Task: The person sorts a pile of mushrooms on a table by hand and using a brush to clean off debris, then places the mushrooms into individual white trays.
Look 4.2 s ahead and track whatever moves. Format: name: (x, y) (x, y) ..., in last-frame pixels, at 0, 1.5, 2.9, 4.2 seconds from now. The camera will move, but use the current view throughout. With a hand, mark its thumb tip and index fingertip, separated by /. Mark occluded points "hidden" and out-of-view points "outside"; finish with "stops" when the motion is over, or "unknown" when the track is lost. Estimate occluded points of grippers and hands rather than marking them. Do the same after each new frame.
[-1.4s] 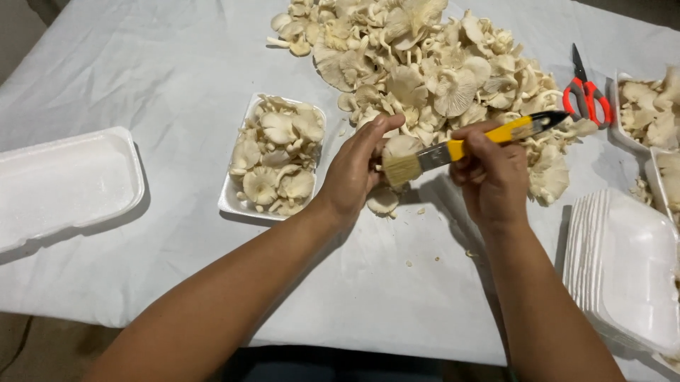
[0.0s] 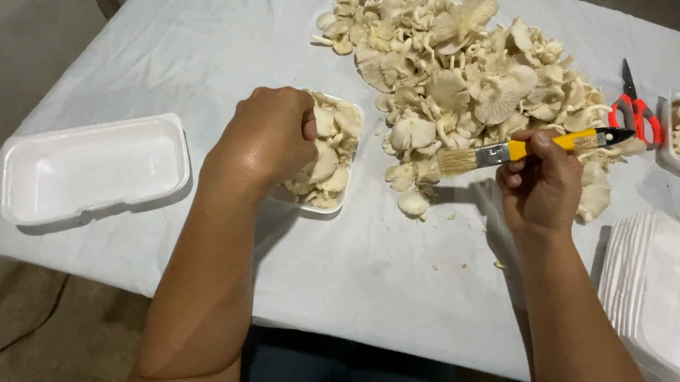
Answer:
yellow-handled brush: (531, 147) (556, 139) (550, 161) (525, 155)
small oyster mushroom: (413, 203) (440, 175) (416, 157) (421, 153)
left hand: (284, 142)/(305, 147) (444, 179)/(443, 163) (410, 132)/(427, 136) (422, 162)/(436, 131)
right hand: (536, 137)/(523, 139) (568, 131)/(548, 127) (533, 149)/(522, 154) (521, 144)/(509, 140)

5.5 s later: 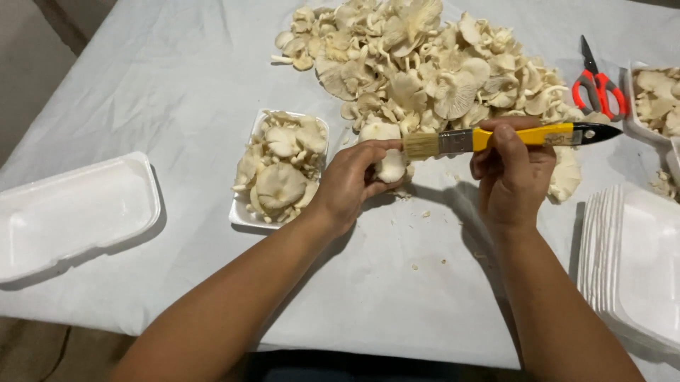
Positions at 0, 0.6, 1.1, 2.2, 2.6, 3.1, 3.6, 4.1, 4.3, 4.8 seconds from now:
yellow-handled brush: (510, 138) (476, 146) (473, 151) (476, 157) (499, 145) (494, 144) (493, 145) (520, 138) (520, 138) (497, 143)
small oyster mushroom: (391, 166) (403, 177) (400, 180) (389, 165) (392, 136) (253, 143) (263, 159) hidden hidden hidden
small oyster mushroom: hidden hidden hidden hidden (380, 182) (380, 182) (380, 182) (380, 182) (383, 175) (393, 156)
left hand: (385, 151)/(404, 146) (397, 163)/(409, 155) (397, 162)/(408, 155) (384, 146)/(407, 143) (370, 142)/(393, 126) (235, 142)/(240, 123) (261, 156)/(263, 153) (349, 131)/(352, 125) (359, 187)/(364, 183) (396, 171)/(393, 174)
right hand: (499, 127)/(486, 125) (462, 141)/(449, 136) (446, 146)/(441, 140) (446, 151)/(441, 143) (468, 136)/(462, 134) (458, 138)/(454, 138) (459, 137)/(455, 138) (496, 123)/(496, 128) (493, 125)/(494, 130) (476, 131)/(471, 131)

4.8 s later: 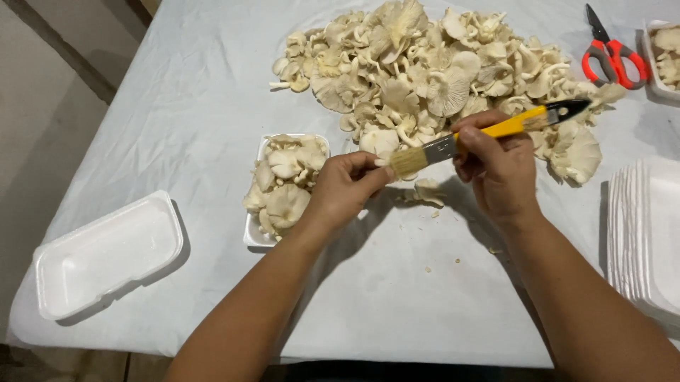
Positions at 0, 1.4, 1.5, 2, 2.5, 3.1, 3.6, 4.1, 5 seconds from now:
yellow-handled brush: (489, 135) (492, 145) (459, 158) (465, 151) (473, 147) (510, 132) (514, 135) (510, 131) (505, 133)
small oyster mushroom: (385, 162) (381, 173) (383, 176) (383, 171) (384, 171) (395, 177) (392, 175) (274, 108) (258, 137)
left hand: (390, 176)/(388, 179) (363, 139)/(396, 150) (366, 140)/(400, 155) (361, 139)/(392, 147) (355, 138)/(391, 147) (364, 143)/(399, 157) (389, 173)/(401, 157) (279, 108)/(278, 95) (248, 130)/(257, 125)
right hand: (465, 126)/(461, 126) (448, 141)/(444, 136) (420, 159)/(417, 150) (428, 154)/(425, 148) (439, 152)/(434, 146) (467, 127)/(465, 124) (465, 132)/(461, 130) (472, 131)/(472, 134) (466, 133)/(466, 137)

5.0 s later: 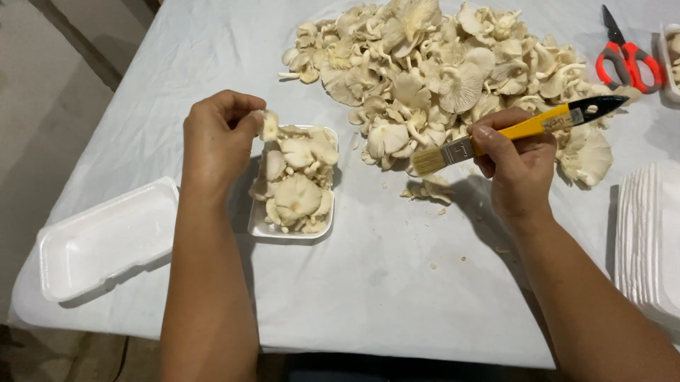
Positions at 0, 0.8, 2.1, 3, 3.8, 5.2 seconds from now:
small oyster mushroom: (267, 125) (276, 138) hidden hidden hidden hidden
left hand: (257, 117)/(266, 113) (260, 129)/(277, 123) (342, 156)/(331, 126) (329, 144)/(330, 140) (365, 171)/(374, 163) (371, 197)/(383, 180)

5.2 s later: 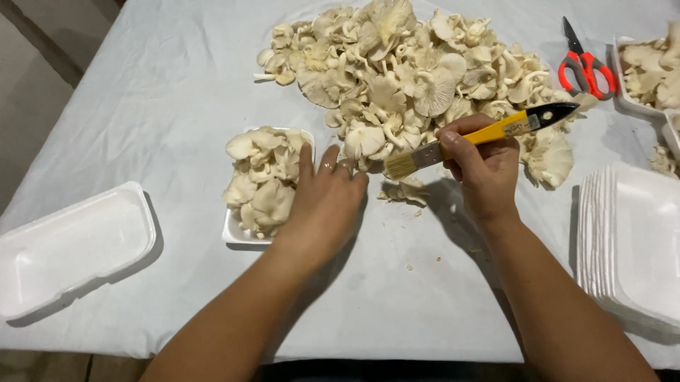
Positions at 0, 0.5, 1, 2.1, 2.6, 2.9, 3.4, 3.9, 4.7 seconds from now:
yellow-handled brush: (480, 137) (475, 139) (463, 143) (489, 127) (494, 126) (496, 124) (509, 123) (481, 128) (472, 137)
pale oyster mushroom: hidden hidden (384, 176) (260, 132) (261, 140) (262, 144) (263, 151) stops
small ragged oyster mushroom: (407, 191) (407, 191) (407, 191) (407, 191) (407, 191) (407, 191) (413, 194) (387, 157) (388, 170)
left hand: (349, 199)/(361, 182) (330, 184)/(340, 172) (366, 152)/(386, 153) (251, 135)/(257, 122) (285, 127)/(279, 115) (300, 141)/(286, 118) (409, 195)/(393, 186) (387, 169)/(377, 152) (392, 181)/(395, 157)
right hand: (445, 132)/(441, 134) (441, 134)/(436, 137) (435, 139)/(430, 136) (460, 122)/(461, 126) (468, 117)/(469, 124) (475, 114)/(476, 120) (492, 112)/(488, 113) (470, 115)/(464, 117) (445, 130)/(444, 127)

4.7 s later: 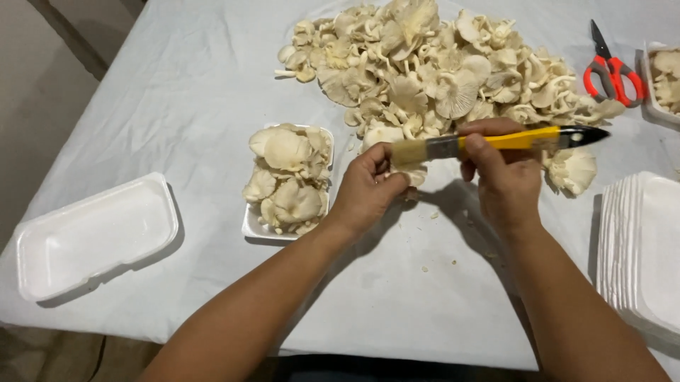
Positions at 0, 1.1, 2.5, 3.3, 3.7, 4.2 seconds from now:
yellow-handled brush: (497, 142) (524, 130) (526, 129) (495, 138) (499, 139) (494, 148)
tiny white mushroom: (413, 172) (413, 172) (420, 175) (437, 174) (413, 170) (412, 162)
left hand: (413, 184)/(417, 160) (269, 173)/(266, 140) (414, 169)/(410, 165) (426, 178)/(433, 171) (411, 166)/(422, 159) (402, 157)/(417, 147)
right hand: (470, 135)/(468, 131) (496, 117)/(491, 117) (507, 115)/(499, 118) (489, 122)/(475, 121) (470, 132)/(475, 124) (444, 153)/(447, 139)

